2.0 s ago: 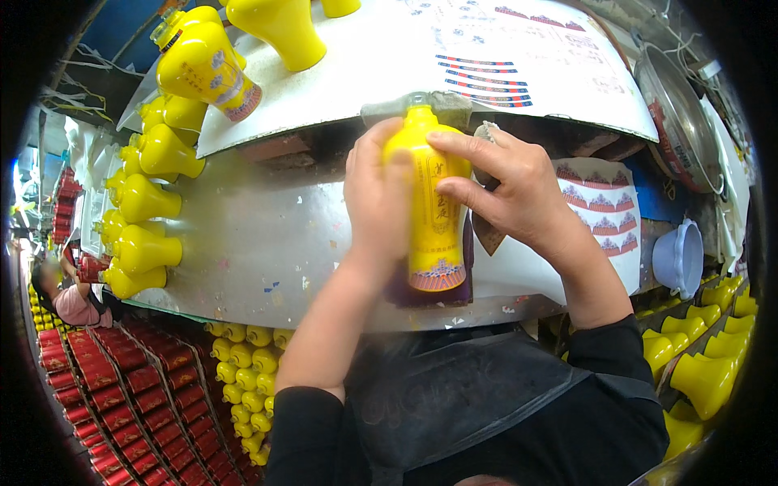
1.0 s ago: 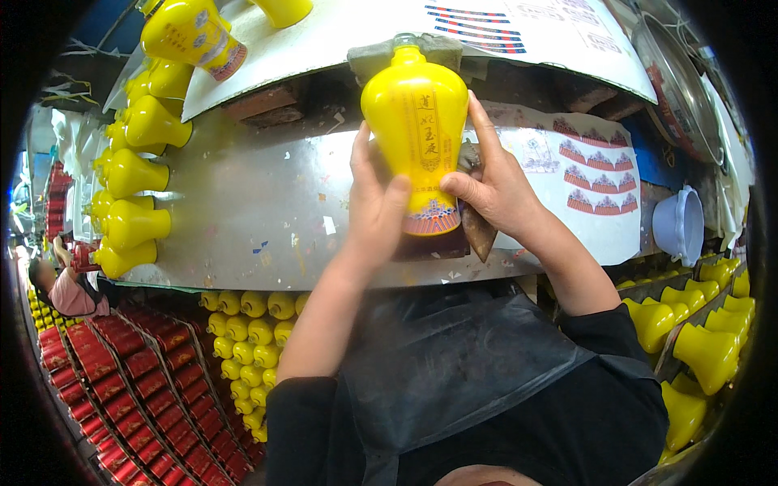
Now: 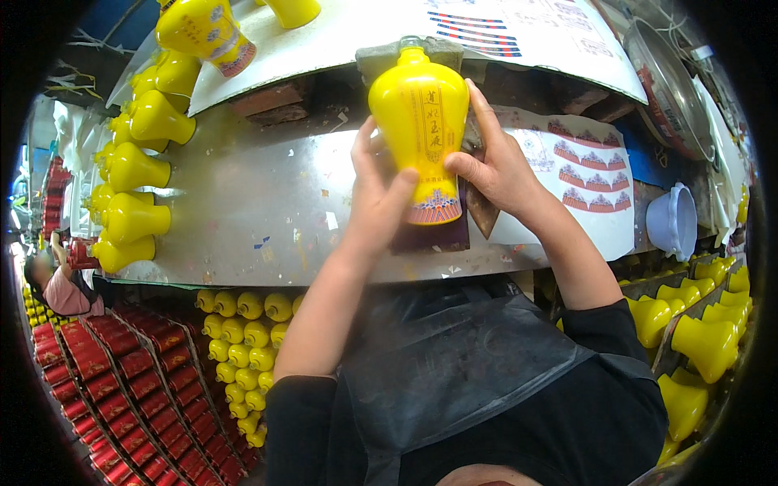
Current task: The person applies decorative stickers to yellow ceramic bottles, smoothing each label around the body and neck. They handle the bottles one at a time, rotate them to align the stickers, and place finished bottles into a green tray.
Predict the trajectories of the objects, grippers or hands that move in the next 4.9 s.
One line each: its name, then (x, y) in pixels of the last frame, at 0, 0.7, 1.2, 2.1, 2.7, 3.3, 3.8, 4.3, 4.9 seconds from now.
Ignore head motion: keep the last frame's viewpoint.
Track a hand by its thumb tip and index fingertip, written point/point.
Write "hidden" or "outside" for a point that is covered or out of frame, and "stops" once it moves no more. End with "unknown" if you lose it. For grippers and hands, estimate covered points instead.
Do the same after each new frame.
brown flat scraper: (481, 209) (484, 134) (469, 107) (437, 58) (446, 60) (435, 148) (454, 198) (465, 148) (442, 61)
left hand: (412, 163)/(372, 120) (371, 144)/(376, 118) (344, 139)/(376, 114) (424, 90)/(390, 74) (389, 75)/(393, 78) (420, 80)/(399, 66) (411, 107)/(354, 75) (423, 137)/(351, 103) (450, 171)/(371, 109)
right hand: (447, 159)/(469, 85) (493, 122)/(486, 92) (431, 209)/(410, 199) (443, 48)/(441, 29) (446, 69)/(432, 49) (451, 198)/(431, 190) (470, 190)/(471, 180) (476, 147)/(483, 123) (449, 49)/(444, 33)

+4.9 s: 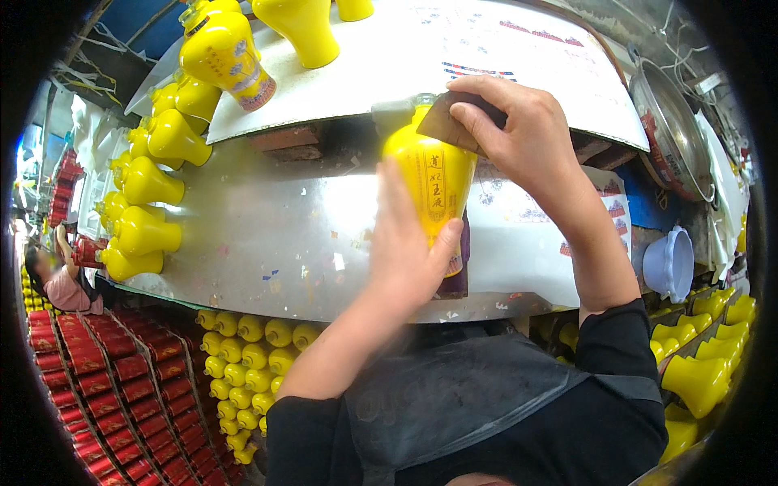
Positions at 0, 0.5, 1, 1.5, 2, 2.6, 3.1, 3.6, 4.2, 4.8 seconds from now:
brown flat scraper: (452, 122) (443, 117) (437, 245) (495, 194) (444, 227) (440, 238) (484, 128) (476, 124) (548, 266) (540, 277)
left hand: (453, 224)/(383, 161) (449, 270)/(410, 199) (431, 264)/(408, 205) (414, 219)/(401, 182) (396, 207)/(408, 176) (427, 266)/(394, 195) (436, 260)/(391, 195) (431, 263)/(390, 198) (433, 260)/(393, 195) (427, 271)/(377, 191)
right hand: (460, 110)/(456, 93) (452, 102)/(448, 83) (471, 240)/(461, 234) (503, 204)/(509, 185) (468, 245)/(463, 239) (462, 261)/(453, 251) (491, 120)/(487, 102) (491, 117)/(487, 102) (542, 210)/(532, 228) (547, 239)/(545, 230)

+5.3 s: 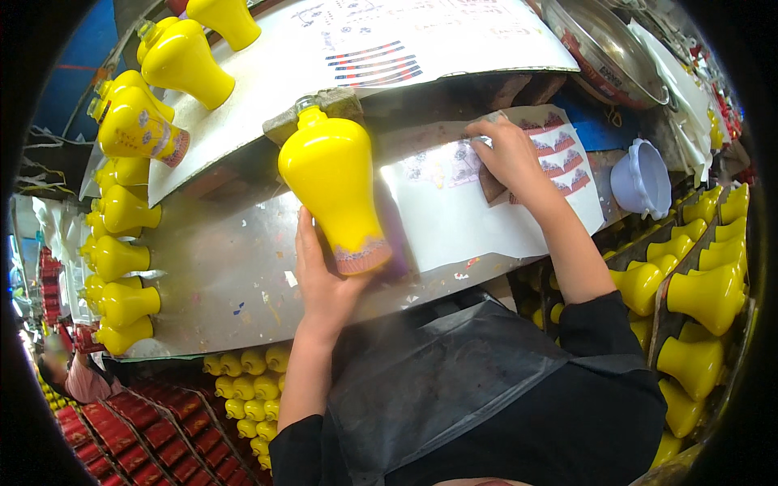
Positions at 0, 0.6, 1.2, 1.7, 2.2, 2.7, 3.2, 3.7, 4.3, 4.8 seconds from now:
brown flat scraper: (491, 185) (484, 154) (485, 152) (483, 152) (480, 157) (512, 215) (412, 185) (393, 159) (419, 202) (424, 234)
lotus flower sticker: (463, 164) (463, 164) (463, 164) (463, 164) (455, 162) (407, 217) (304, 225) (315, 193) (310, 190) (330, 189)
right hand: (478, 144)/(474, 130) (466, 130)/(455, 121) (461, 128)/(453, 121) (456, 128)/(451, 118) (463, 124)/(464, 124) (446, 168)/(450, 159) (326, 164)/(326, 149) (323, 118)/(332, 104) (363, 136)/(361, 102) (368, 183)/(370, 122)

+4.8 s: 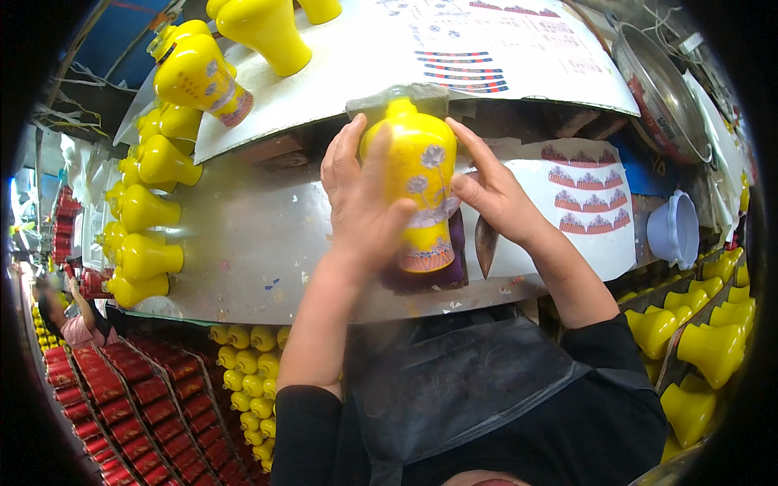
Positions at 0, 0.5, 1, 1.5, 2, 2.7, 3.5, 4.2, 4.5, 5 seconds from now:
brown flat scraper: (485, 243) (487, 256) (472, 264) (478, 267) (476, 268) stops
left hand: (419, 195)/(392, 132) (390, 207)/(350, 157) (407, 205)/(362, 161) (402, 210)/(361, 161) (400, 201)/(369, 156) (405, 203)/(356, 159) (414, 207)/(361, 160) stops
right hand: (444, 183)/(449, 124) (447, 192)/(450, 142) (438, 195)/(444, 150) (434, 203)/(452, 150) (440, 206)/(454, 136) (444, 203)/(453, 141) (436, 209)/(461, 143) (436, 203)/(455, 143) stops

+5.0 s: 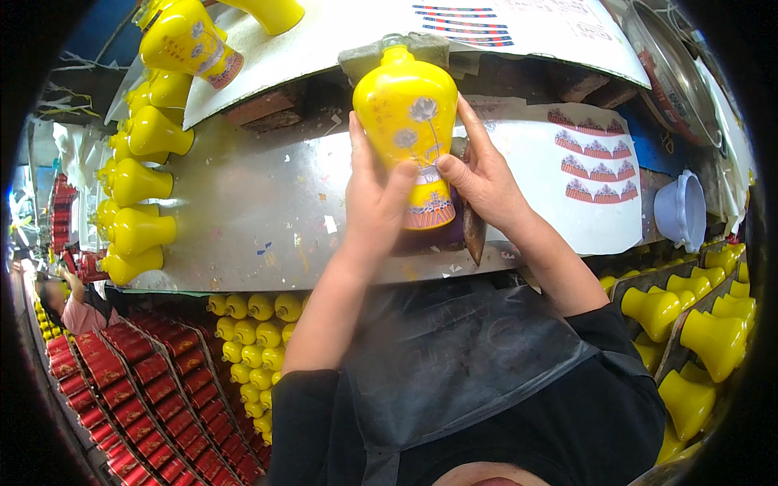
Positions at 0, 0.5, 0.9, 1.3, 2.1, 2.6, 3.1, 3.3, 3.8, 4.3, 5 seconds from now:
brown flat scraper: (474, 233) (471, 231) (480, 207) (470, 181) (420, 108) (437, 88) (477, 183) (455, 219) (451, 121) (468, 174) (479, 171)
lotus flower sticker: (412, 136) (412, 137) (413, 139) (413, 140) (416, 143) (420, 139) (393, 142) (389, 142) (400, 139) (421, 137) (431, 138)
left hand: (412, 159)/(358, 115) (401, 156)/(355, 112) (418, 167)/(344, 113) (428, 174)/(358, 113) (427, 184)/(349, 112) (411, 129)/(349, 83) (407, 142)/(337, 106) (417, 157)/(354, 113) (404, 154)/(359, 110) (395, 152)/(346, 111) (416, 164)/(357, 103)
right hand: (436, 159)/(454, 100) (436, 159)/(457, 99) (439, 150)/(463, 83) (415, 106)/(432, 65) (433, 153)/(412, 121) (464, 96)/(454, 70) (472, 168)/(465, 149) (434, 161)/(447, 115) (462, 134)/(469, 112) (465, 157)/(465, 124) (430, 111)/(445, 68)

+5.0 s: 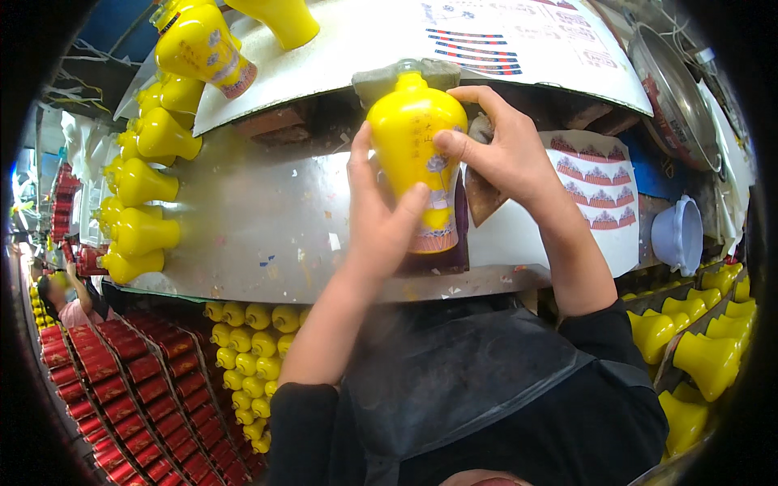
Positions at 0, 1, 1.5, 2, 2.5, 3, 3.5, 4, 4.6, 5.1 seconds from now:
brown flat scraper: (483, 198) (418, 242) (413, 227) (434, 168) (476, 202) (479, 193) (485, 186) (487, 184) (462, 122) (429, 89)
left hand: (422, 189)/(368, 125) (406, 195)/(370, 143) (389, 187)/(375, 142) (414, 170)/(365, 111) (388, 116)/(394, 95) (406, 108)/(396, 94) (403, 127)/(389, 98) (402, 124)/(400, 94) (374, 130)/(385, 98) (425, 145)/(374, 87)
right hand: (439, 137)/(455, 94) (455, 237)/(447, 239) (441, 257)/(420, 243) (443, 174)/(429, 143) (443, 159)/(434, 127) (442, 152)/(425, 110) (442, 154)/(417, 110) (439, 154)/(416, 107) (467, 132)/(460, 96) (435, 81)/(429, 60)

